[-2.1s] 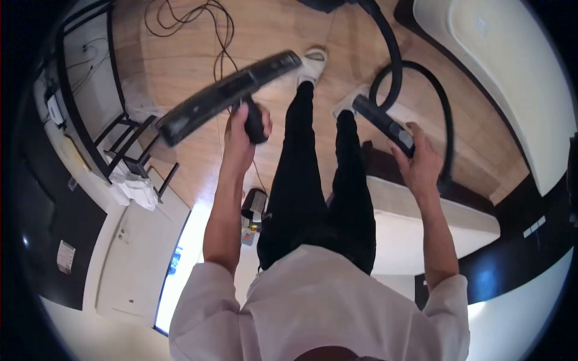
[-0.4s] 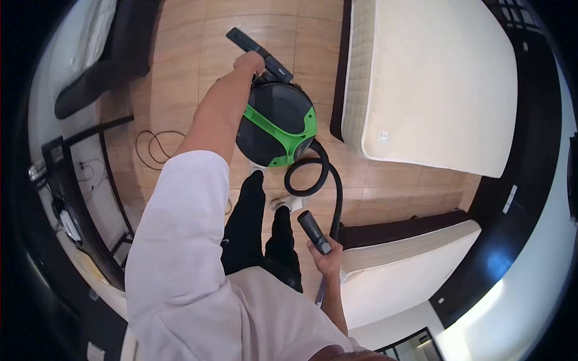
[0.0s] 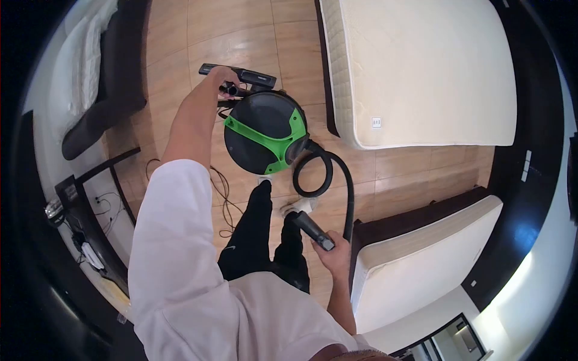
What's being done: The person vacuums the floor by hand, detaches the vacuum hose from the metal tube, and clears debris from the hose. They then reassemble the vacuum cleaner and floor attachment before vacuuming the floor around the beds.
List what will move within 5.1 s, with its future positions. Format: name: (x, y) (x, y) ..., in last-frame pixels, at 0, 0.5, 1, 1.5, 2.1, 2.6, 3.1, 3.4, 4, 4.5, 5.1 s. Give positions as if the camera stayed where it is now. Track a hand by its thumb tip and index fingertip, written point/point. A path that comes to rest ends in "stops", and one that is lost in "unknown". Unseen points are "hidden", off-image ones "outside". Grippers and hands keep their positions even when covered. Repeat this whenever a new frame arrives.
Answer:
black vacuum floor nozzle: (240, 76) (221, 55) outside outside outside (402, 325) (408, 329) (409, 322) (416, 312) (409, 313) (411, 306)
black vacuum hose with handle: (323, 240) (397, 246) (466, 282) (384, 327) (365, 343) (394, 330) (439, 326) (445, 316) (437, 322) stops
black vacuum extension tube: (235, 90) (245, 82) (387, 338) (349, 358) (356, 340) (413, 312) (438, 323) (434, 313) stops
crumpled white tissue: hidden hidden hidden hidden hidden (358, 315) (392, 321) (400, 322) hidden hidden (387, 330)
left hand: (234, 89)/(230, 90) (208, 92)/(216, 86) outside outside outside/(371, 297) (380, 342)/(389, 308) (405, 330)/(395, 331) (410, 337)/(391, 328) (401, 327)/(402, 312) (385, 319)/(386, 310) (383, 334)/(384, 329)
right hand: (314, 239)/(325, 239) (380, 249)/(383, 234) (465, 286)/(470, 263) (373, 335)/(379, 324) (353, 346)/(362, 339) (382, 332)/(391, 320) (424, 330)/(446, 313) (431, 316)/(442, 304) (426, 321)/(441, 312) (422, 320)/(435, 311) (425, 316)/(439, 308)

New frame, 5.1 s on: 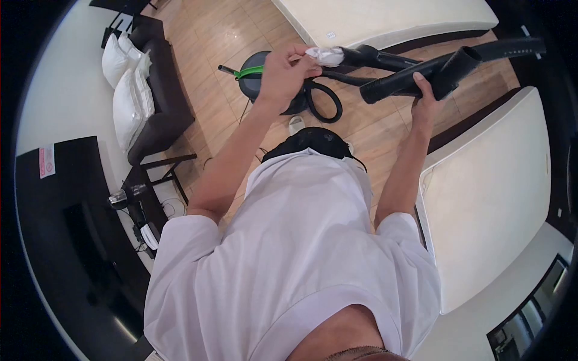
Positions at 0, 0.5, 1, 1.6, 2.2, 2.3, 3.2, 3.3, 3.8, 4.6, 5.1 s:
black vacuum floor nozzle: (372, 58) (376, 61) (379, 59) (362, 44) (336, 31) (334, 29) (324, 28) (326, 31) (347, 55) (381, 178) (366, 232)
black vacuum hose with handle: (449, 78) (455, 81) (460, 78) (442, 48) (397, 19) (393, 16) (396, 28) (404, 35) (431, 92) (382, 237) (353, 258)
black vacuum extension tube: (438, 67) (445, 71) (451, 68) (429, 40) (384, 14) (380, 12) (382, 19) (387, 27) (414, 74) (389, 234) (360, 260)
crumpled white tissue: (326, 56) (285, 70) (233, 98) (233, 103) (233, 106) (232, 102) (224, 57) (227, 49) (251, 34) (340, 101) outside
left hand: (313, 52)/(317, 53) (275, 52)/(278, 54) (226, 86)/(232, 85) (233, 120)/(238, 121) (234, 101)/(236, 102) (232, 96)/(235, 100) (221, 48)/(228, 46) (226, 37)/(234, 35) (254, 23)/(261, 27) (345, 101)/(345, 100) outside
right hand: (414, 69)/(431, 61) (421, 74)/(440, 64) (429, 72)/(435, 63) (411, 45)/(414, 41) (368, 20)/(379, 17) (364, 19)/(375, 16) (366, 25)/(376, 19) (371, 31)/(382, 26) (402, 77)/(406, 65) (383, 227)/(386, 222) (354, 254)/(356, 251)

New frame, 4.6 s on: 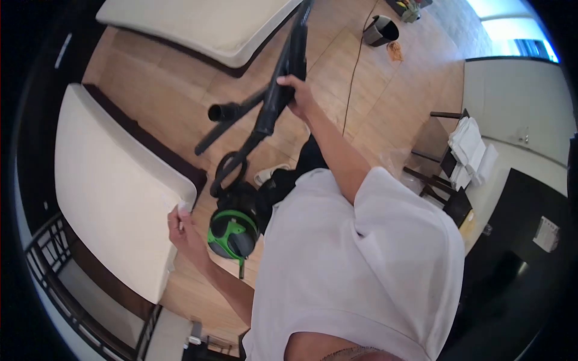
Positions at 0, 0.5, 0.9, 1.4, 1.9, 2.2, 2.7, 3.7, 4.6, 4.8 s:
black vacuum floor nozzle: (233, 114) (302, 87) (322, 83) (321, 72) (270, 90) (226, 131) (139, 260) outside outside outside
black vacuum hose with handle: (293, 70) (344, 78) (349, 83) (347, 74) (309, 57) (274, 81) (204, 143) (233, 232) (182, 147) (213, 151)
black vacuum extension tube: (285, 65) (343, 69) (356, 72) (353, 64) (308, 46) (257, 89) (163, 163) (207, 294) (194, 267) (191, 277)
crumpled white tissue: (183, 209) outside (403, 44) hidden hidden hidden hidden hidden hidden hidden
left hand: (179, 208)/(182, 204) outside (410, 42)/(401, 40) (382, 20)/(370, 22) (283, 84)/(274, 87) (235, 147)/(223, 134) (129, 263)/(127, 258) (156, 356)/(159, 358) outside outside
right hand: (280, 78)/(275, 76) (338, 80)/(335, 78) (343, 85)/(342, 86) (341, 75)/(339, 75) (300, 73)/(299, 67) (257, 109)/(251, 96) (219, 181)/(207, 165) (258, 236)/(229, 244) (208, 172)/(198, 161) (230, 165)/(225, 155)

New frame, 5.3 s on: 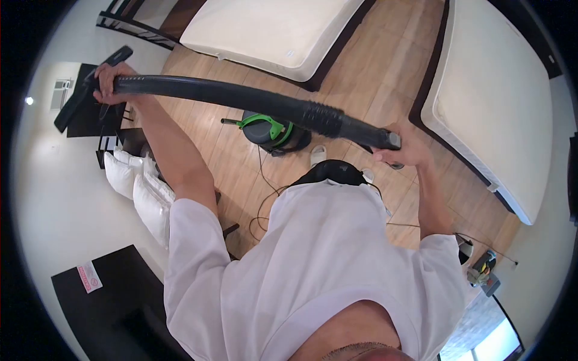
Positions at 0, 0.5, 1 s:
black vacuum floor nozzle: (88, 87) (94, 67) (123, 22)
black vacuum hose with handle: (381, 138) (369, 152) (374, 155)
black vacuum extension tube: (235, 95) (227, 97) (261, 84)
left hand: (92, 94)/(96, 77) (103, 60)/(107, 68) (137, 22)/(138, 30)
right hand: (371, 152)/(375, 144) (354, 162)/(360, 153) (365, 164)/(372, 151)

